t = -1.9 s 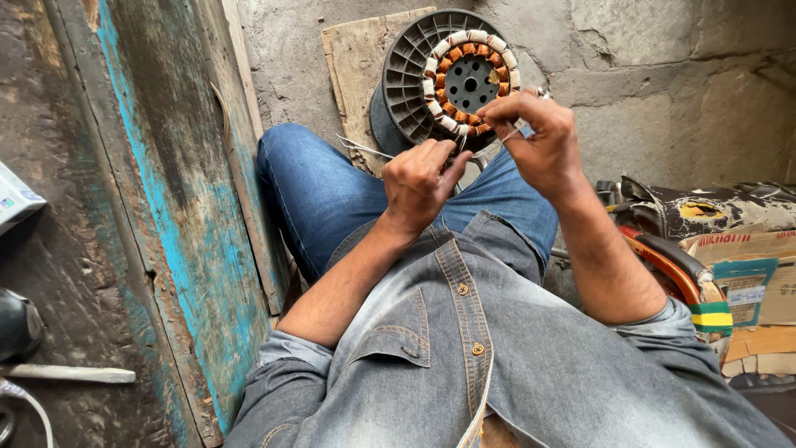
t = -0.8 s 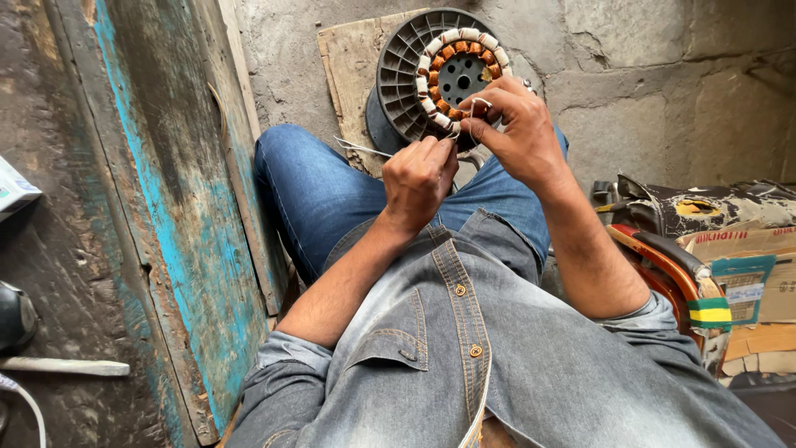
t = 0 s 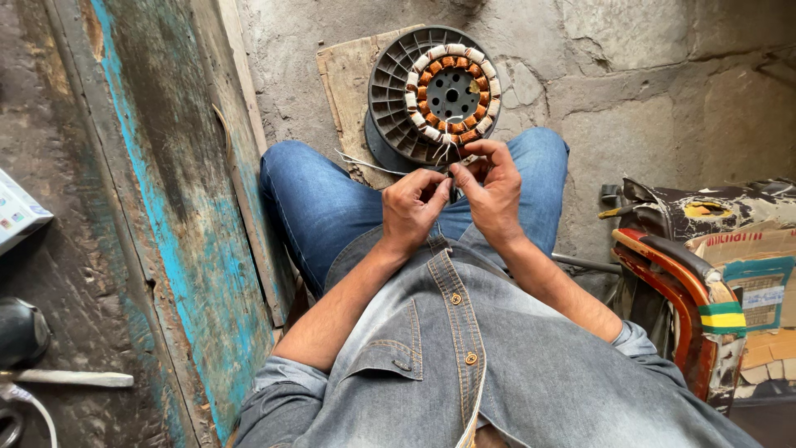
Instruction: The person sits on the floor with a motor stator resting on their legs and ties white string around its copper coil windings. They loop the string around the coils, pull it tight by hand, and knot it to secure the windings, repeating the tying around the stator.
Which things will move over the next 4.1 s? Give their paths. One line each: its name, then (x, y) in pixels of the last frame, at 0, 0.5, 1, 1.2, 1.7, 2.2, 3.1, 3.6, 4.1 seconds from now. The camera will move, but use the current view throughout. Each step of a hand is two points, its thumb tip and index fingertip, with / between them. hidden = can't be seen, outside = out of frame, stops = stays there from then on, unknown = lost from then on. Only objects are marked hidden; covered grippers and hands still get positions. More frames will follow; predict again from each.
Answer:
white string: (448, 149) (432, 178) (441, 160) (444, 157) (447, 140) (444, 149) (445, 157) (452, 166) (450, 170)
left hand: (449, 182)/(444, 183) (448, 186)/(450, 189) (446, 177)/(432, 187) (456, 166)/(437, 163) (457, 149)/(442, 155) (436, 160)/(432, 160) (482, 247)/(479, 224) (489, 432)/(512, 426) (466, 184)/(448, 189)
right hand: (454, 167)/(468, 147) (461, 171)/(461, 166) (443, 174)/(443, 177) (442, 175)/(444, 182) (453, 175)/(448, 186) (471, 156)/(463, 154) (437, 189)/(446, 190) (450, 215)/(457, 217) (441, 235)/(448, 229)

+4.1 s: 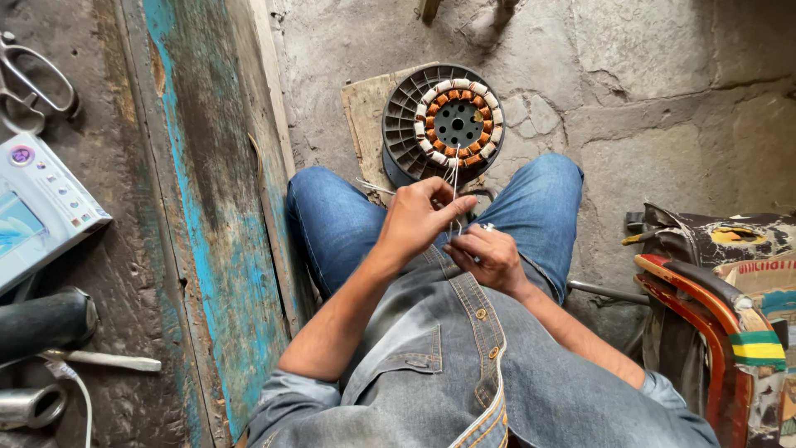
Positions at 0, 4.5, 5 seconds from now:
white string: (454, 187) (530, 198) (535, 216)
right hand: (446, 248)/(453, 243) (600, 216)/(593, 244) (595, 242)/(604, 248)

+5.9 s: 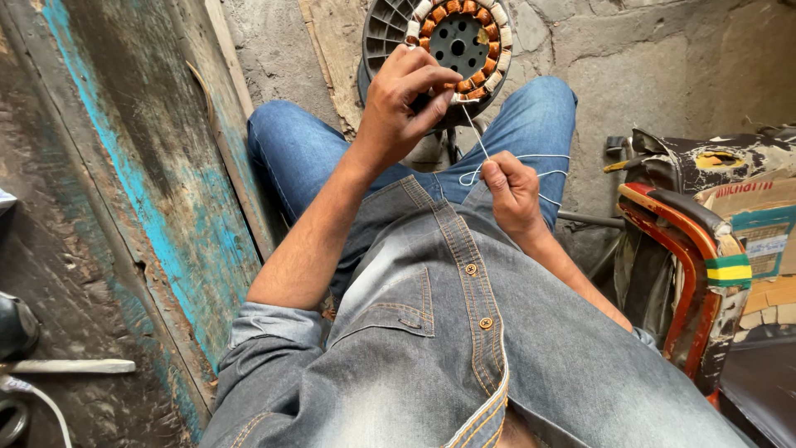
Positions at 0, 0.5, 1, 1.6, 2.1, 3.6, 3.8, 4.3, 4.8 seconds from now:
white string: (480, 142) (469, 143) (446, 140) (462, 143) (474, 117) (485, 82) (484, 84) (484, 77) (504, 90)
left hand: (450, 94)/(457, 79) (451, 102)/(456, 90) (448, 103)/(456, 92) (453, 108)/(458, 85) (455, 106)/(448, 98) (466, 94)/(461, 85) (446, 96)/(455, 70) (458, 103)/(463, 81) (462, 72)/(455, 70)
right hand: (485, 164)/(483, 178) (461, 169)/(461, 166) (437, 166)/(437, 172) (462, 174)/(466, 178) (482, 129)/(479, 136) (496, 84)/(486, 92) (499, 82)/(491, 91) (501, 67)/(492, 79) (531, 105)/(527, 108)

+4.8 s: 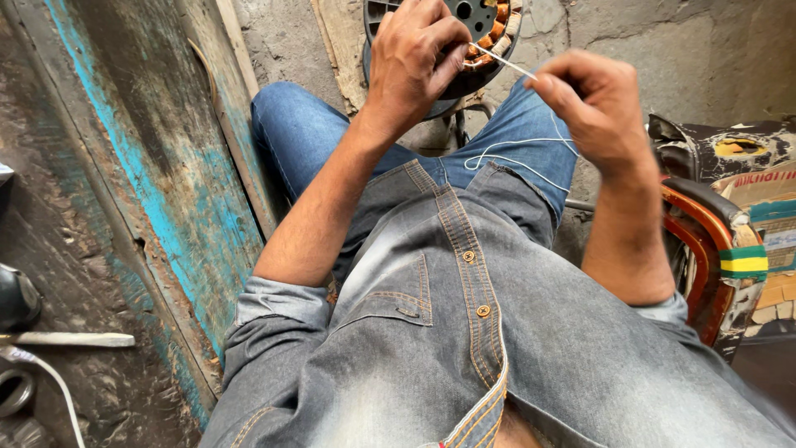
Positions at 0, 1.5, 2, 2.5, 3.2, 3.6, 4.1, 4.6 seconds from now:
white string: (512, 66) (717, 62) (720, 96) (609, 140) outside (650, 70) (571, 65) (606, 12)
right hand: (540, 83)/(536, 86) (790, 114)/(766, 127) (738, 169)/(722, 174) (610, 167)/(605, 166) (704, 122)/(684, 147) (685, 96)/(689, 84) (556, 83)/outside (607, 30)/(607, 3)

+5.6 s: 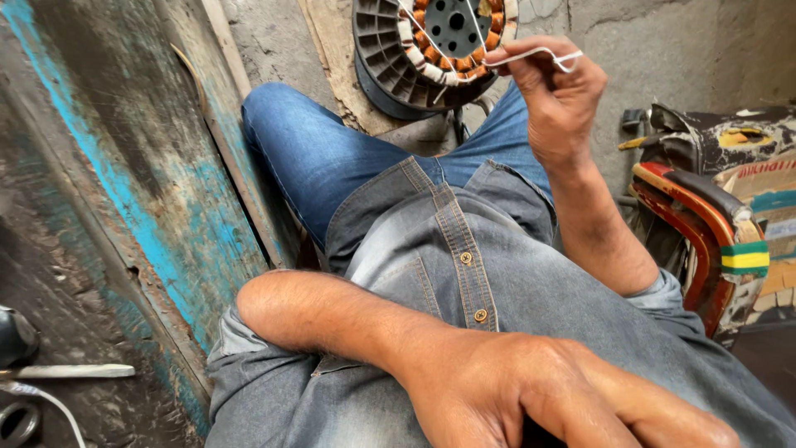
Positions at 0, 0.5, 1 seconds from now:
white string: (535, 53) (520, 43) (489, 55)
right hand: (514, 57)/(512, 46) (504, 52)/(503, 46) (491, 44)/(491, 53)

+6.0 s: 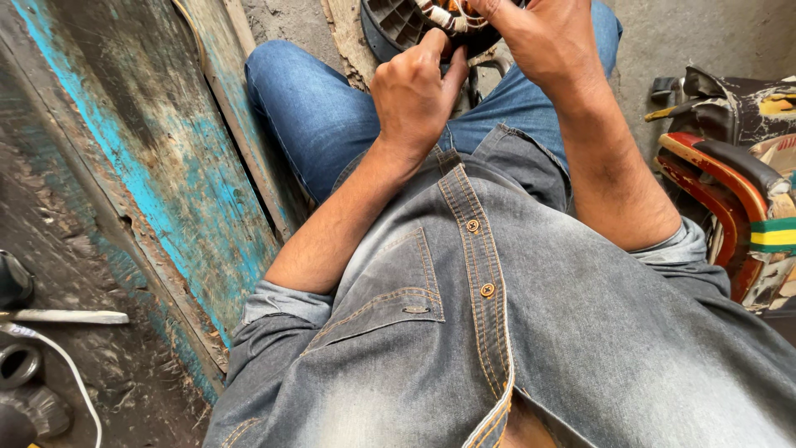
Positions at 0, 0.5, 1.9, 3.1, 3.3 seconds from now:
white string: (468, 17) (463, 7) (468, 23) (483, 49) (464, 79)
left hand: (465, 47)/(444, 54) (465, 44)/(449, 49) (466, 52)/(464, 60) (441, 150)/(434, 147) (439, 115)/(432, 111)
right hand: outside outside outside/(488, 7) (502, 61)/(482, 75) (465, 124)/(462, 123)

